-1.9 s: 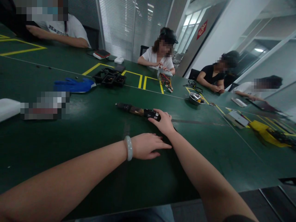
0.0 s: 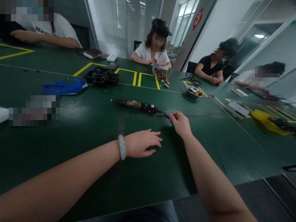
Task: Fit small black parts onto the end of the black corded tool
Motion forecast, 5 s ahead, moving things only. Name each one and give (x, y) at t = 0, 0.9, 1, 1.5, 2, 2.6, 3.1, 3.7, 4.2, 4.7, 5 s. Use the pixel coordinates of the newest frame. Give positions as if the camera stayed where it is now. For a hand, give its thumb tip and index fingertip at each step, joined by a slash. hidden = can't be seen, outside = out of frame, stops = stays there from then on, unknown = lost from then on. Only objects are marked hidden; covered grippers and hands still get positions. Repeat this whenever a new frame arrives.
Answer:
black corded electric screwdriver: (136, 105) (134, 101) (135, 102) (132, 107) (140, 118) (132, 124) (127, 125) (125, 128) stops
left hand: (154, 152)/(161, 148) (154, 152)/(161, 148) (153, 152)/(161, 148) (154, 151)/(161, 148) (155, 153)/(162, 148) (155, 138)/(159, 121) (156, 137)/(152, 129) (156, 136)/(156, 132) (158, 138)/(157, 136) (157, 136)/(155, 135) (155, 139)/(157, 131)
right hand: (170, 115)/(170, 117) (159, 99)/(159, 100) (160, 98)/(160, 99) (158, 103)/(157, 103) (167, 124)/(166, 126) (161, 127)/(161, 128) (163, 126)/(164, 128) (164, 135)/(163, 131) (163, 137)/(162, 133) (163, 135)/(159, 135) (159, 135)/(158, 137)

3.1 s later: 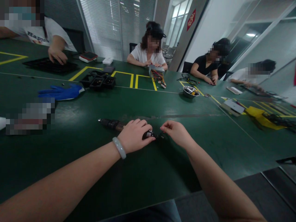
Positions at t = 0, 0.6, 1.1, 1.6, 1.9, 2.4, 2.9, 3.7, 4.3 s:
black corded electric screwdriver: (126, 128) (126, 131) (126, 131) (126, 130) (125, 131) (122, 132) (121, 135) (118, 139) (118, 138)
left hand: (155, 138)/(151, 131) (155, 137)/(155, 134) (157, 139)/(155, 137) (156, 137)/(154, 136) (154, 141)/(155, 132) (153, 141)/(155, 130) (153, 140)/(154, 132) stops
right hand: (162, 127)/(163, 129) (163, 136)/(162, 132) (162, 138)/(160, 134) (162, 136)/(158, 136) (158, 137)/(157, 139) (155, 138)/(154, 134) (158, 135)/(155, 133) (156, 138)/(156, 136) (158, 138)/(156, 136)

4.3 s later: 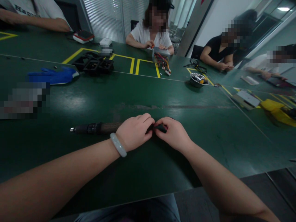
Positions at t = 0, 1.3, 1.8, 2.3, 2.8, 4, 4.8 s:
right hand: (157, 130)/(155, 127) (167, 134)/(168, 134) (163, 131)/(166, 132) (160, 130)/(162, 133) (161, 130)/(163, 133) (158, 130)/(158, 133) (158, 130)/(157, 133)

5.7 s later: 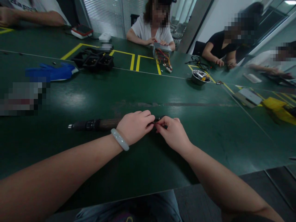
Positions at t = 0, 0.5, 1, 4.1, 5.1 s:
black corded electric screwdriver: (111, 125) (111, 125) (111, 125) (221, 107) (113, 118)
left hand: (153, 125)/(151, 123) (152, 125)/(151, 123) (156, 128)/(154, 121) (157, 160)/(150, 156) (155, 162)/(151, 157)
right hand: (158, 125)/(158, 127) (159, 123)/(156, 119) (158, 121)/(154, 121) (219, 111)/(231, 109) (133, 123)/(134, 107)

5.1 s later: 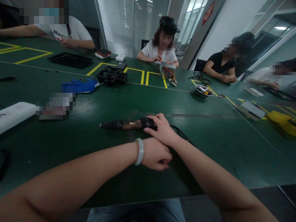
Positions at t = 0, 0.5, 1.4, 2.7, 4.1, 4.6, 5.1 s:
black corded electric screwdriver: (129, 125) (133, 126) (130, 129) (130, 127) (130, 130) stops
left hand: (166, 167)/(163, 163) (169, 137)/(167, 134) (164, 136)/(160, 135) (162, 132)/(159, 128) (165, 136)/(163, 129) (164, 134)/(165, 130) (165, 133)/(166, 129)
right hand: (146, 130)/(147, 117) (177, 137)/(180, 136) (178, 129)/(179, 130) (170, 140)/(173, 140) (182, 119)/(185, 121) (175, 133)/(178, 131) (171, 137)/(174, 137)

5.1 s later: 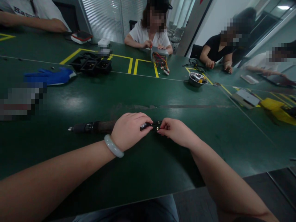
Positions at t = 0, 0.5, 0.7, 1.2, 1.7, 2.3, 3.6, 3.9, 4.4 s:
black corded electric screwdriver: (110, 127) (108, 133) stops
left hand: (150, 127)/(152, 123) (147, 137)/(152, 126) (144, 134)/(150, 127) (148, 130)/(149, 125) (146, 131)/(149, 123) (146, 130)/(149, 123) (149, 128)/(149, 125) (148, 129)/(150, 125) (150, 127)/(150, 126)
right hand: (159, 132)/(162, 131) (160, 138)/(162, 136) (159, 137)/(162, 136) (159, 129)/(160, 129) (152, 130)/(151, 122) (153, 129)/(152, 124) (163, 131)/(164, 132) (160, 132)/(162, 133) (161, 134)/(161, 133)

